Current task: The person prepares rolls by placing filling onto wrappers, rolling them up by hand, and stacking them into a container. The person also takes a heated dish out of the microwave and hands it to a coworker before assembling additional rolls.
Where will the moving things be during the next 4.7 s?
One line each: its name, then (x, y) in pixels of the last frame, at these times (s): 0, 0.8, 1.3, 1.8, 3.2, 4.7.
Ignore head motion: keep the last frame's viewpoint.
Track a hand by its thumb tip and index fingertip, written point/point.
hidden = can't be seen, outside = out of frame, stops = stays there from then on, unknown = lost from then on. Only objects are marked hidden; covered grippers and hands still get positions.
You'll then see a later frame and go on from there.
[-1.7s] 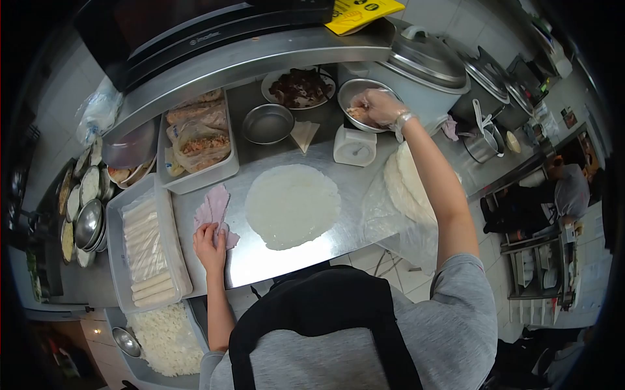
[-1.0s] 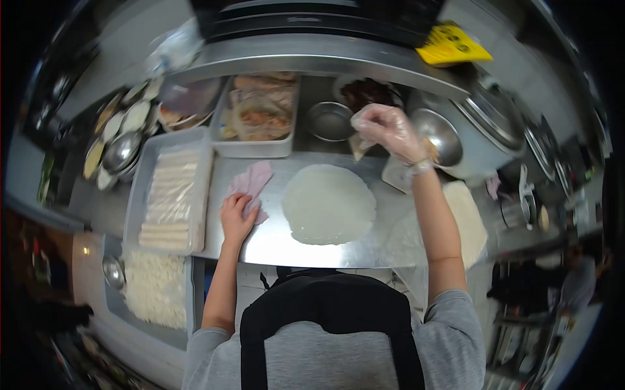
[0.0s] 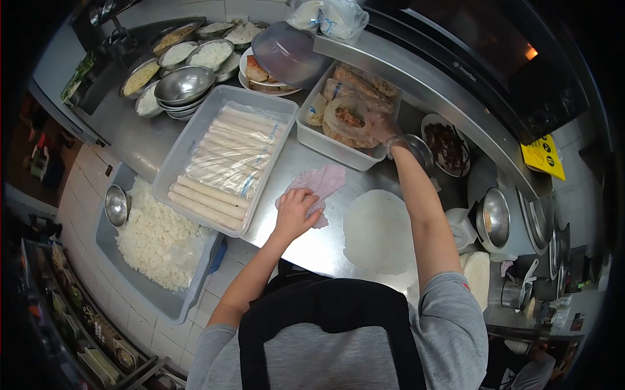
portion of orange meat filling: (486, 224) (486, 224) (486, 224) (486, 224) (492, 237) (382, 244)
left hand: (320, 208)/(317, 197) (323, 209)/(321, 198) (322, 208)/(321, 198) (323, 209)/(321, 198) (320, 209)/(320, 196) (351, 270)/(351, 259)
right hand: (370, 126)/(368, 123) (501, 211)/(503, 215) (515, 215)/(514, 222) (505, 221)/(505, 217) (495, 246)/(494, 234) (379, 247)/(379, 229)

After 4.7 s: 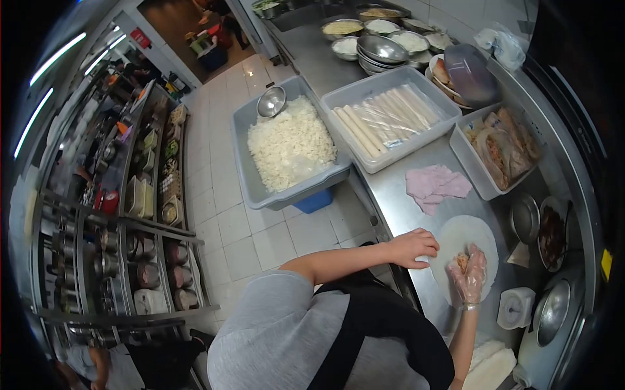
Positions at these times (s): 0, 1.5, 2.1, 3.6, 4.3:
portion of orange meat filling: (462, 262) (462, 257) (457, 248) stops
right hand: (458, 261)/(470, 245) (460, 269)/(480, 251) (454, 259)/(467, 240) (455, 247)/(463, 237) (454, 259)/(469, 247)

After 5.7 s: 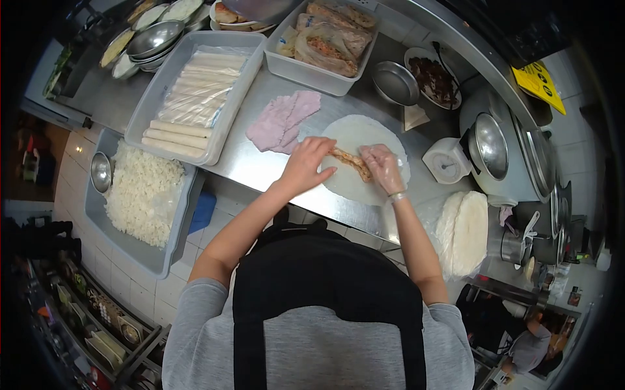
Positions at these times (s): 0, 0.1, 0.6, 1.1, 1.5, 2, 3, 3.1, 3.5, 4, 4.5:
left hand: (333, 168)/(336, 141) (334, 166)/(335, 134) (334, 172)/(333, 131) (326, 170)/(327, 126) (325, 170)/(325, 124) (327, 170)/(327, 125) stops
right hand: (362, 154)/(361, 149) (356, 156)/(357, 152) (351, 165)/(354, 151) (339, 158)/(341, 146) (327, 153)/(333, 140) (348, 157)/(348, 152) (364, 164)/(362, 153) (364, 165)/(363, 154) (366, 176)/(371, 158) (368, 166)/(367, 155) (371, 176)/(376, 158)

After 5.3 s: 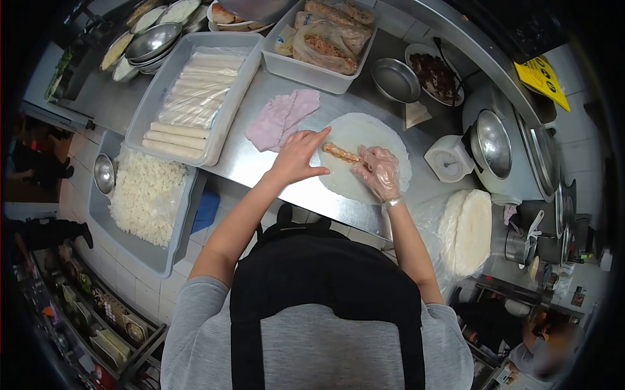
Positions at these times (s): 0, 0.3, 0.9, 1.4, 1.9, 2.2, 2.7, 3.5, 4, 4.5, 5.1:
portion of orange meat filling: (352, 158) (346, 156) (366, 164) (355, 159) (358, 160) (357, 161) (358, 161) (367, 165) stops
right hand: (358, 166)/(359, 151) (349, 158)/(351, 143) (324, 148)/(327, 135) (371, 169)/(377, 159) (380, 170)/(383, 155) (373, 176)/(378, 159) (372, 172)/(387, 147) (410, 189)/(417, 174) (518, 47)/(524, 34) unknown

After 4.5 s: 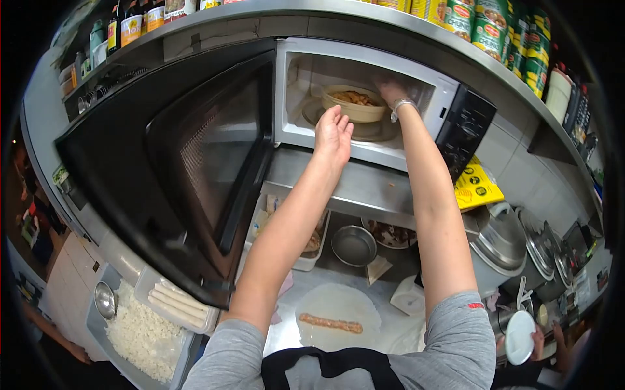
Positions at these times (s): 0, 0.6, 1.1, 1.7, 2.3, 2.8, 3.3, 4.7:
beige clay pot of food: (353, 103) (351, 103) (345, 109) (380, 175) (416, 315) (410, 329) (491, 329) (491, 329)
left hand: (336, 100)/(337, 103) (328, 93)/(333, 99) (316, 100)/(318, 99) (344, 204)/(343, 189) (367, 353)/(385, 314) (364, 345)/(376, 326) (210, 285)/(218, 259) (431, 196)/(433, 183)
right hand: (367, 80)/(375, 72) (351, 67)/(365, 64) (361, 68)/(374, 76) (402, 112)/(411, 127) (468, 286)/(460, 292) (460, 307)/(457, 313) (472, 349)/(476, 331) (351, 323)/(351, 316)

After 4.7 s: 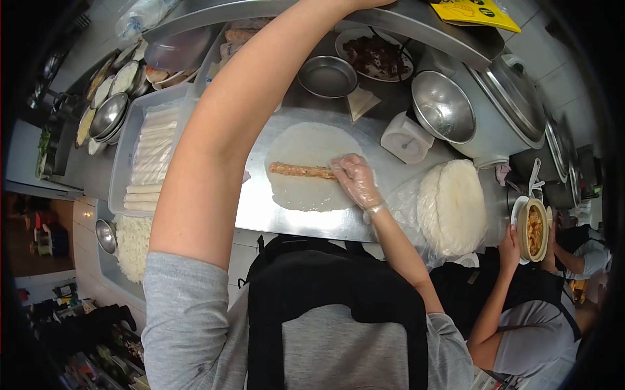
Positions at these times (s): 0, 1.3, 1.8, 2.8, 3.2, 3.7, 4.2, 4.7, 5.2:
left hand: outside (289, 199)/(290, 190) (290, 199)/(291, 191) (290, 200)/(292, 192) (290, 200)/(292, 192) (290, 200)/(291, 192) (290, 201)/(290, 193) (290, 201)/(289, 194) (277, 200)/(278, 190)
right hand: (331, 169)/(331, 161) (327, 178)/(326, 163) (336, 180)/(336, 162) (346, 182)/(348, 164) (352, 182)/(353, 164) (348, 180)/(350, 163) (341, 179)/(338, 163) (324, 177)/(322, 161) (295, 174)/(295, 161)

